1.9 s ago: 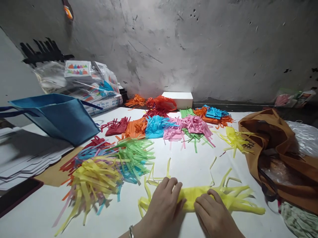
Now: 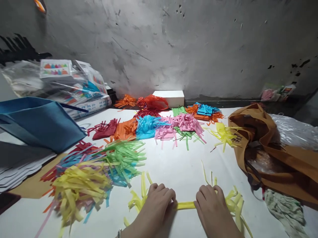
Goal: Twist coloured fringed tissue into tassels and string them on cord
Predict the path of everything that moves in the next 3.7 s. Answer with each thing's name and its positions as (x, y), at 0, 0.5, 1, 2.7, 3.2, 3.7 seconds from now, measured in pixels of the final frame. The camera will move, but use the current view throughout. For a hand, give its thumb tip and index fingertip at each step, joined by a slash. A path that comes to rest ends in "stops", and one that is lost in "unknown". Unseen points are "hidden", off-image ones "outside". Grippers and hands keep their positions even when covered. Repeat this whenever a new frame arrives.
left hand: (169, 201)/(174, 207) (173, 208)/(178, 213) (175, 203)/(177, 210) unknown
right hand: (200, 198)/(197, 204) (189, 204)/(186, 214) (198, 201)/(196, 208) unknown

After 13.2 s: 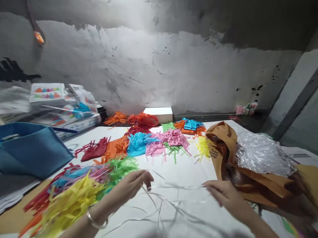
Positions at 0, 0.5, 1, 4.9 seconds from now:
length of white cord: (171, 198) (191, 187) (192, 189) (178, 198)
left hand: (152, 171)/(151, 184) (156, 208)/(161, 186) (173, 180)/(174, 182) (175, 224)/(180, 234)
right hand: (207, 186)/(202, 189) (214, 215)/(208, 214) (210, 200)/(206, 200) unknown

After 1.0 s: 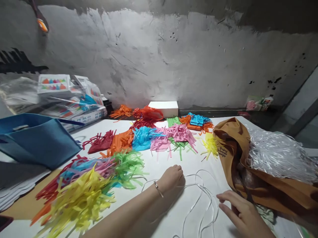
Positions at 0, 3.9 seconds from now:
length of white cord: (200, 188) (187, 201)
left hand: (179, 177)/(181, 180) (185, 232)/outside

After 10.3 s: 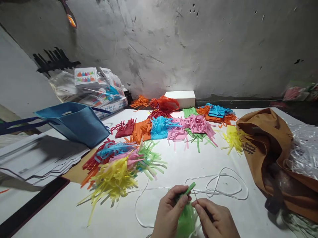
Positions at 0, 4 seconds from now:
yellow fringed tissue tassel: (113, 178) (187, 218)
green tissue tassel: (185, 213) (196, 231)
thin metal needle: (196, 196) (195, 203)
left hand: (188, 196)/(188, 190) (187, 205)/(184, 200)

